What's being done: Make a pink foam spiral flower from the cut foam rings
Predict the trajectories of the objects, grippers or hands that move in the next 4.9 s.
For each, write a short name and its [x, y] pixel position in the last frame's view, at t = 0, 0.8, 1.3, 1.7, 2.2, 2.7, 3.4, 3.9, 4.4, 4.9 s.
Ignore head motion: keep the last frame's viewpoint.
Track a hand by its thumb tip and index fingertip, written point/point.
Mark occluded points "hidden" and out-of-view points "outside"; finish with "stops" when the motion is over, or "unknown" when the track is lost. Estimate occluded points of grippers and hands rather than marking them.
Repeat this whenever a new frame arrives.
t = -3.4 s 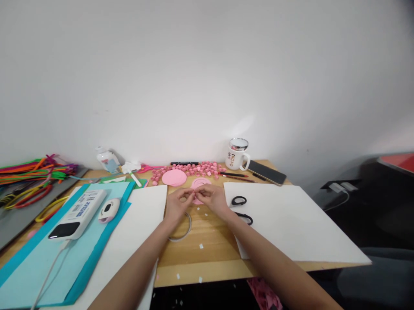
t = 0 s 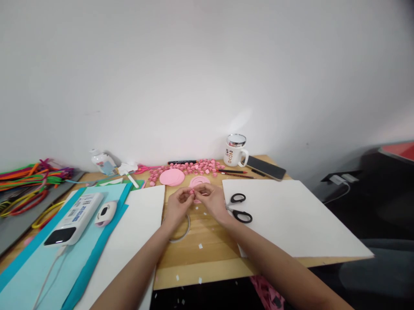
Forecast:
black-handled scissors: [236, 208] [236, 208] [236, 208] [236, 208] [236, 208] [236, 208] [236, 208] [236, 208] [233, 210] [226, 204]
thin white tape roll: [179, 227] [179, 227] [179, 227] [179, 227] [179, 227] [179, 227] [174, 221] [169, 220] [173, 219] [175, 219]
small rolled pink foam flower: [193, 192] [191, 191] [192, 190] [191, 191] [192, 191] [184, 192] [181, 189] [174, 186] [176, 185] [178, 186]
left hand: [195, 194]/[195, 192] [194, 193]/[194, 189] [194, 194]/[195, 191] [193, 194]/[194, 190] [192, 195]/[195, 190] [184, 187]/[184, 184] [185, 189]/[186, 186] [177, 185]/[178, 181] [179, 185]/[178, 180] [181, 186]/[181, 182]
right hand: [194, 192]/[193, 191] [194, 193]/[192, 193] [193, 193]/[193, 191] [194, 193]/[192, 192] [194, 194]/[193, 193] [190, 202]/[188, 200] [182, 219]/[178, 215] [180, 216]/[170, 208] [242, 212]/[228, 201] [234, 209]/[223, 197]

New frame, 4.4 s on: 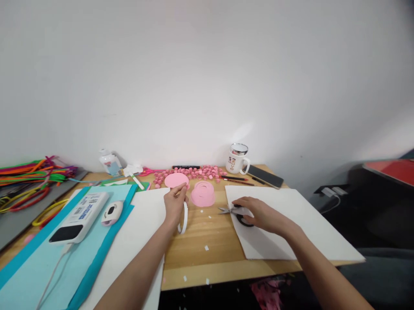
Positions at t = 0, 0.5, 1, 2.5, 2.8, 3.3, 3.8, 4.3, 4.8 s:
black-handled scissors: [238, 214] [233, 206] [207, 220] [246, 214] [251, 219] stops
small rolled pink foam flower: [185, 187] [187, 188] [189, 190] [196, 196] [198, 195] stops
left hand: [189, 186]/[187, 182] [190, 187]/[189, 184] [193, 188]/[193, 186] [199, 196]/[200, 193] [200, 196]/[201, 192] stops
right hand: [247, 215]/[233, 204] [240, 211]/[229, 200] [208, 232]/[195, 213] [257, 216]/[242, 206] [234, 200]/[233, 203] [232, 200]/[231, 202] [233, 196]/[234, 200] [240, 202]/[233, 204] [242, 203]/[235, 207]

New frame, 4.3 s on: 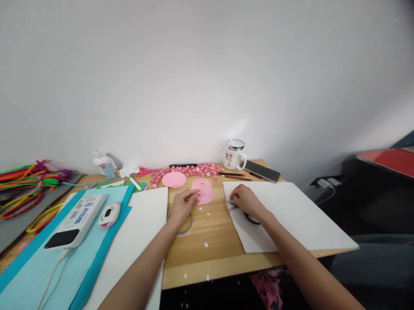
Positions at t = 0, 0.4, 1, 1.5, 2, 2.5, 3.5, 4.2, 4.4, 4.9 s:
right hand: [238, 198]/[231, 200] [239, 199]/[233, 204] [237, 201]/[230, 199] [233, 201]/[234, 203] [234, 201]/[234, 204] [234, 201]/[230, 202] [233, 201]/[234, 207] [233, 199]/[233, 204] [232, 198]/[236, 205] [204, 198]/[206, 202]

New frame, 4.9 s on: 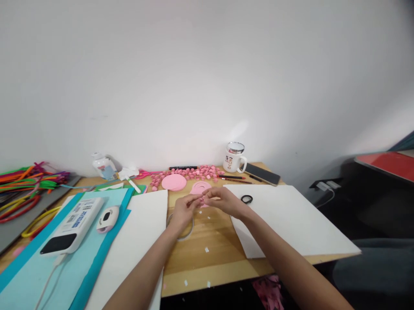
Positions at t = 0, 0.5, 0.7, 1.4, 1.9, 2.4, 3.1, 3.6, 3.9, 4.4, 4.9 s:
right hand: [205, 201]/[207, 206] [206, 203]/[206, 205] [203, 201]/[205, 204] [207, 196]/[204, 198] [203, 197]/[203, 200] [200, 198]/[204, 202] [201, 200]/[198, 198] [200, 202]/[200, 197] [200, 202]/[200, 199] stops

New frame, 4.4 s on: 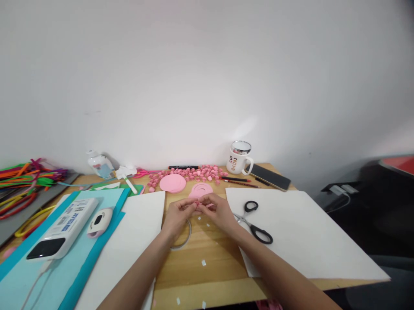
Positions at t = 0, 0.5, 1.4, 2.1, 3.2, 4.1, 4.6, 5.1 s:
small rolled pink foam flower: [197, 204] [196, 203] [220, 182] [219, 182] hidden hidden hidden hidden
spiral-cut pink foam disc: [202, 189] [202, 189] [202, 189] [200, 196] [201, 202] [197, 208] stops
left hand: [200, 205]/[200, 201] [197, 200]/[199, 201] [200, 214]/[205, 207] [196, 211]/[202, 213] [201, 211]/[199, 197] [194, 202]/[195, 202] [192, 198]/[194, 202] [196, 200]/[197, 203]
right hand: [200, 205]/[199, 203] [204, 207]/[197, 206] [224, 182]/[221, 183] [202, 201]/[200, 204] [210, 188]/[211, 185] [200, 199]/[200, 203] [200, 203]/[195, 201] [200, 206]/[196, 201]

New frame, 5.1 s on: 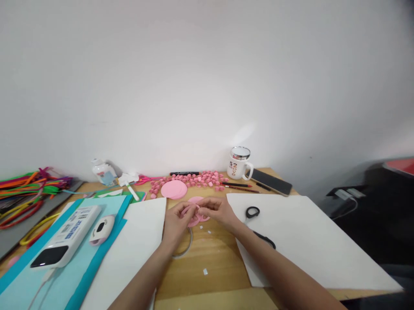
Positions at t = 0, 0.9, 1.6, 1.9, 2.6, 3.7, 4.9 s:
left hand: [197, 206]/[198, 209] [196, 205]/[197, 210] [197, 208]/[199, 212] [197, 207]/[198, 212] [196, 207]/[197, 213] [199, 209]/[200, 215] [203, 215]/[205, 222]
right hand: [200, 212]/[197, 207] [201, 206]/[196, 207] [200, 208]/[200, 209] [201, 210]/[200, 200] [202, 207]/[200, 198] [201, 210]/[203, 202] [198, 219]/[199, 202]

